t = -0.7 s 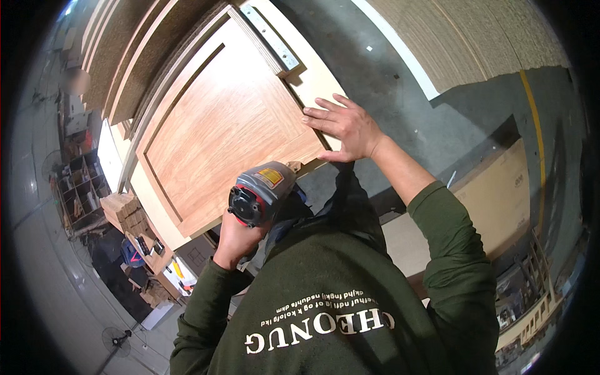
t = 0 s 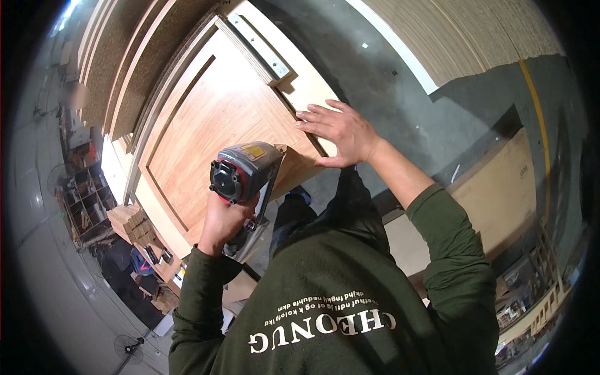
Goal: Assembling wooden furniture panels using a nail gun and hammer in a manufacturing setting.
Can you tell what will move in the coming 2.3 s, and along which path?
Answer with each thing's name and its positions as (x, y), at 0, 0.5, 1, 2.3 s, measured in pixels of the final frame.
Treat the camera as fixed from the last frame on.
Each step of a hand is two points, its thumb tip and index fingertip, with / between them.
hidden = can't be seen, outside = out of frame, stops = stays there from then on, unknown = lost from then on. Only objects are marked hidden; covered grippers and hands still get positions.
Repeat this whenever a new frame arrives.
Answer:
gray and red nail gun: (247, 172) (252, 167) (263, 154) (200, 253)
left hand: (256, 194)/(253, 186) (263, 195)/(259, 178) (269, 183)/(264, 169) (209, 265)/(205, 258)
right hand: (320, 160)/(300, 124) (320, 162)/(301, 119) (321, 161)/(303, 110) (307, 177)/(285, 153)

